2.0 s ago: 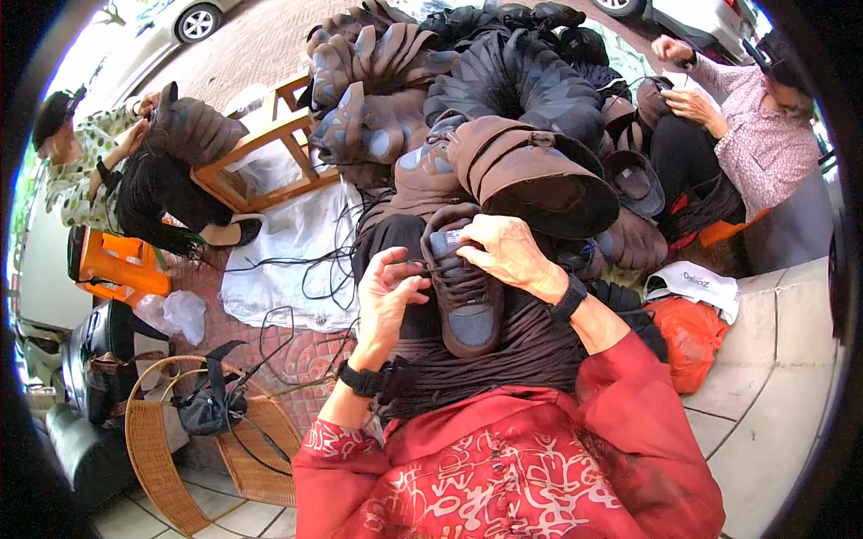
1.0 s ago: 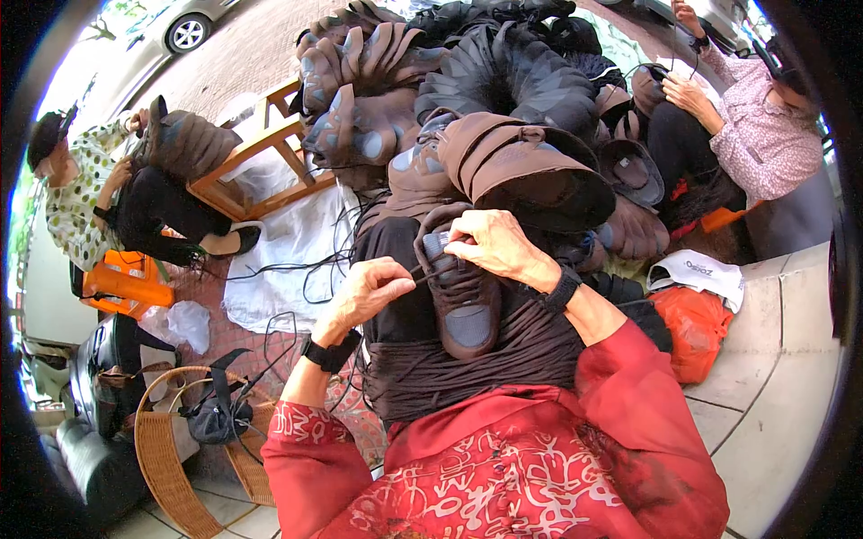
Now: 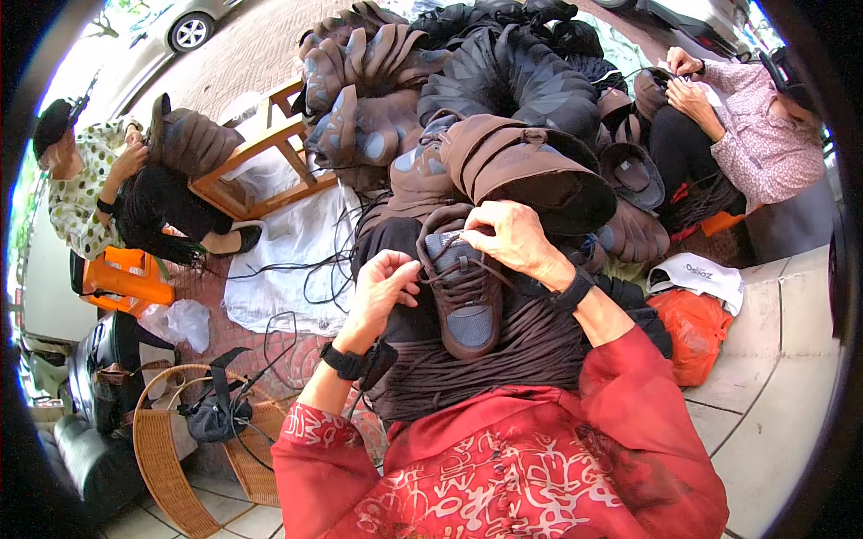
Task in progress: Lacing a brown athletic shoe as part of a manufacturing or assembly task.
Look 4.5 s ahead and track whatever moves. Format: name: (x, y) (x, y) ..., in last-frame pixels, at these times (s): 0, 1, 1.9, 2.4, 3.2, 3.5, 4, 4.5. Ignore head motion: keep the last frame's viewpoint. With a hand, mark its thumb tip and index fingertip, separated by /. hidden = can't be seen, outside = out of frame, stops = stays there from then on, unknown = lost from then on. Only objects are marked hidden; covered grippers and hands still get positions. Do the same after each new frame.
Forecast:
brown shoelace: (453, 276) (453, 276) (453, 277) (457, 280) (461, 273) (473, 275) (449, 263) (461, 264)
left hand: (414, 262)/(412, 263) (412, 268)/(400, 265) (416, 274)/(415, 263) (404, 275)/(422, 246) (460, 243)/(459, 235) (475, 252)/(479, 244) (355, 246)/(353, 245) (414, 244)/(414, 228)
right hand: (468, 237)/(474, 231) (460, 247)/(468, 241) (461, 249)/(466, 241) (460, 254)/(467, 244) (494, 256)/(484, 231) (492, 259)/(492, 233) (489, 244)/(483, 224) (504, 269)/(510, 257)

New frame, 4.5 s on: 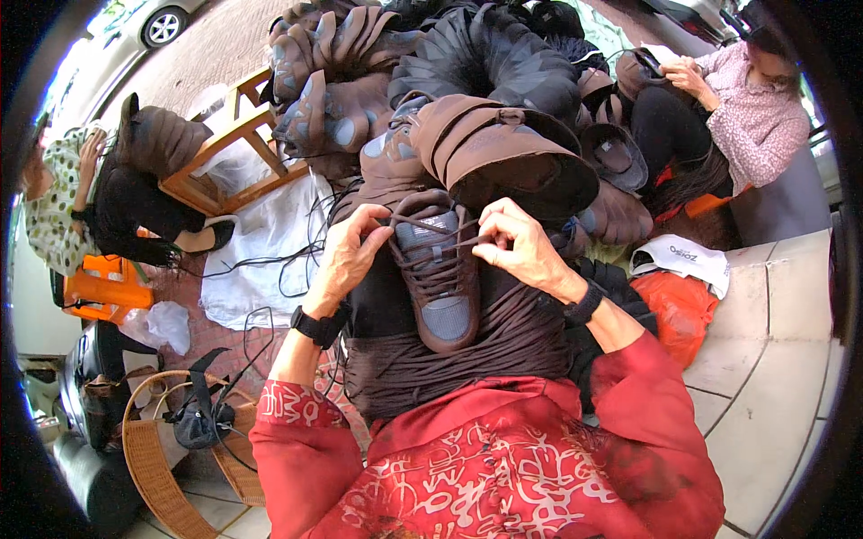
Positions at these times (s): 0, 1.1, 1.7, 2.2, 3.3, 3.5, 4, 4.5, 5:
brown shoelace: (434, 253) (429, 252) (437, 260) (436, 253) (431, 242) (429, 243) (438, 258) (443, 211) (456, 181)
left hand: (385, 234)/(384, 217) (362, 229)/(351, 229) (379, 280)/(392, 248) (402, 274)/(395, 248) (348, 246)/(342, 252) (323, 244)/(311, 261) (350, 168)/(364, 184) (426, 166)/(428, 154) (410, 224)/(446, 201)
right hand: (481, 257)/(486, 244) (471, 236)/(475, 245) (479, 253)/(485, 234) (487, 226)/(490, 225) (491, 213)/(501, 214) (507, 207)/(517, 206) (564, 185)/(510, 145) (466, 149)/(448, 138) (468, 111)/(470, 101)

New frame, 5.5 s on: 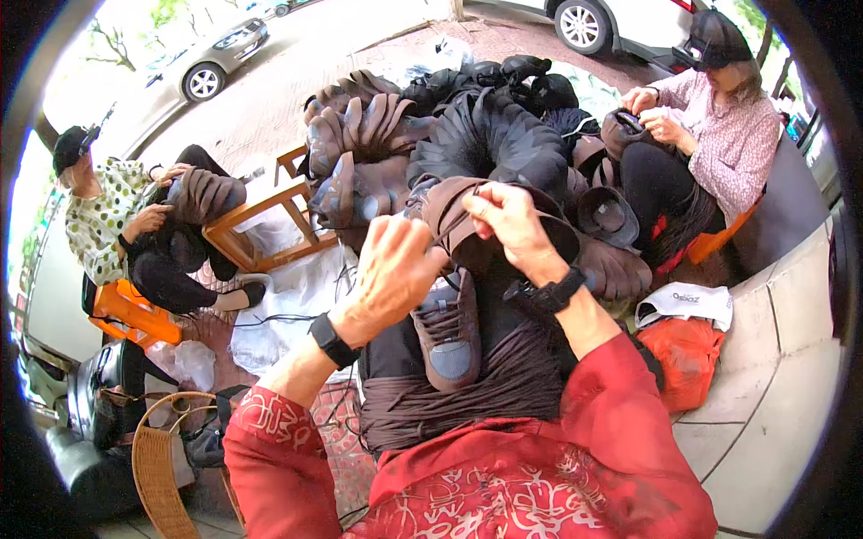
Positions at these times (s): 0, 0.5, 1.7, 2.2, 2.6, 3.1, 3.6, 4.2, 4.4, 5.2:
brown shoe upper with blue-grey panels: (448, 331) (448, 331) (448, 331) (448, 331) (448, 331) (448, 331) (448, 331) (438, 332) (442, 333) (511, 251)
brown shoelace: (445, 276) (439, 303) (432, 290) (430, 291) (435, 285) (438, 283) (449, 292) (435, 318) hidden hidden
stack of nested brown shoe uppers: (472, 220) (472, 220) (472, 220) (472, 220) (472, 220) (472, 220) (472, 220) (472, 220) (477, 215) (467, 198)
left hand: (428, 271)/(431, 261) (435, 275)/(441, 265) (423, 266)/(426, 260) (428, 273)/(427, 272) (435, 277)/(428, 271) (442, 270)/(437, 266) (447, 290)/(448, 293) (370, 251)/(352, 229) (438, 248)/(417, 185) (442, 241)/(445, 183)
right hand: (465, 203)/(469, 213) (434, 287)/(431, 275) (434, 268)/(430, 257) (438, 278)/(434, 275) (444, 269)/(446, 271) (447, 269)/(444, 269) (461, 260)/(458, 257) (419, 291)/(427, 284) (396, 305)/(414, 298) (504, 206)/(489, 209)

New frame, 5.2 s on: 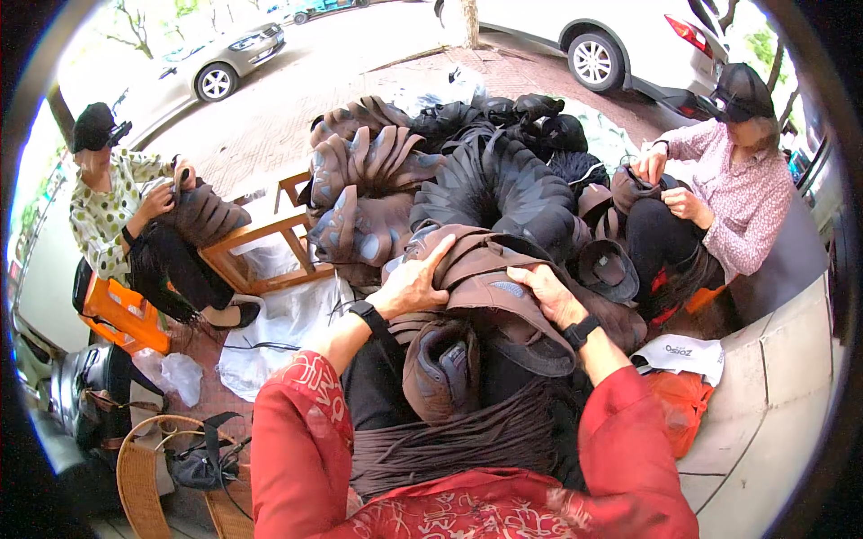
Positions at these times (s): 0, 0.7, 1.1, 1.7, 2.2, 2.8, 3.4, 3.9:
brown shoe upper with blue-grey panels: (512, 317) (511, 307) (515, 305) (515, 295) hidden hidden hidden hidden
stack of nested brown shoe uppers: (475, 265) (476, 270) (479, 270) (477, 263) (490, 276) stops
brown shoe upper with blue-grey panels: (442, 369) (438, 371) (438, 372) (437, 364) (428, 380) (425, 386) (441, 384) (443, 380)
left hand: (442, 294)/(450, 235) (430, 354)/(422, 312) (435, 345)/(439, 317) (437, 335)/(452, 312) (393, 340)/(413, 322) (404, 357)/(414, 337) (444, 357)/(448, 327) (439, 354)/(435, 343)
right hand: (509, 267)/(493, 268) (491, 281)/(493, 278) (492, 281)/(492, 280) (520, 257)/(504, 266) (435, 362)/(428, 344) (430, 364)/(429, 342) (473, 354)/(477, 333) (481, 353)/(480, 332)

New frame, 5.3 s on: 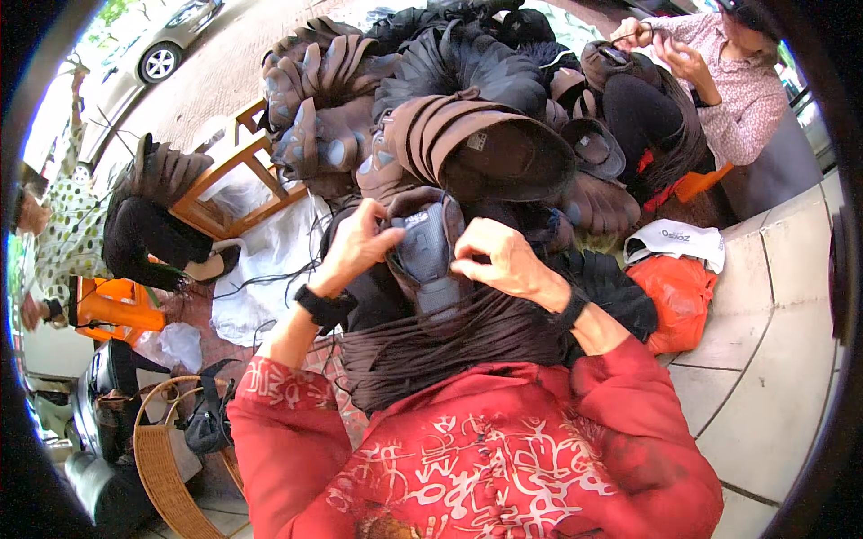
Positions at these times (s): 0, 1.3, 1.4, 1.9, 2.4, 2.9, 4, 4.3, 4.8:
brown shoelace: hidden (467, 317) (470, 313) (463, 320) (433, 281) (438, 280) (441, 281) stops
left hand: (400, 231)/(385, 222) (455, 333)/(453, 327) (446, 336)/(446, 329) (459, 331)/(452, 338) (413, 287)/(414, 296) (424, 280)/(417, 295) (428, 281)/(420, 297) (431, 282)/(421, 298) (436, 278)/(423, 289)
right hand: (458, 273)/(462, 260) (481, 321)/(476, 304) (491, 311)/(488, 302) (484, 317)/(474, 287) (458, 280)/(453, 274) (455, 279)/(457, 275) (456, 283)/(460, 279) (457, 280)/(459, 276) (453, 271)/(456, 272)

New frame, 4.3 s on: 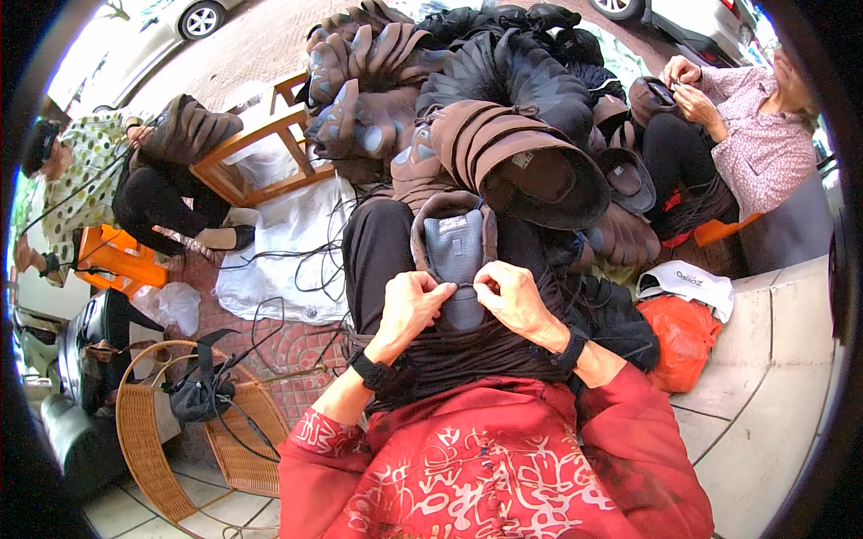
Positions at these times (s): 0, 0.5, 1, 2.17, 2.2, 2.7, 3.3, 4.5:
left hand: (453, 285)/(440, 299) (458, 282)/(442, 291) (451, 292)/(449, 298) (453, 301)/(446, 294) (457, 302)/(449, 292) (431, 300)/(427, 298) (457, 277)/(438, 279) (160, 427)/(161, 423)
right hand: (479, 287)/(482, 284) (476, 278)/(478, 279) (488, 290)/(490, 285) (470, 289)/(466, 284) (469, 290)/(466, 283) (471, 297)/(470, 288) (486, 291)/(496, 292) (743, 299)/(743, 301)

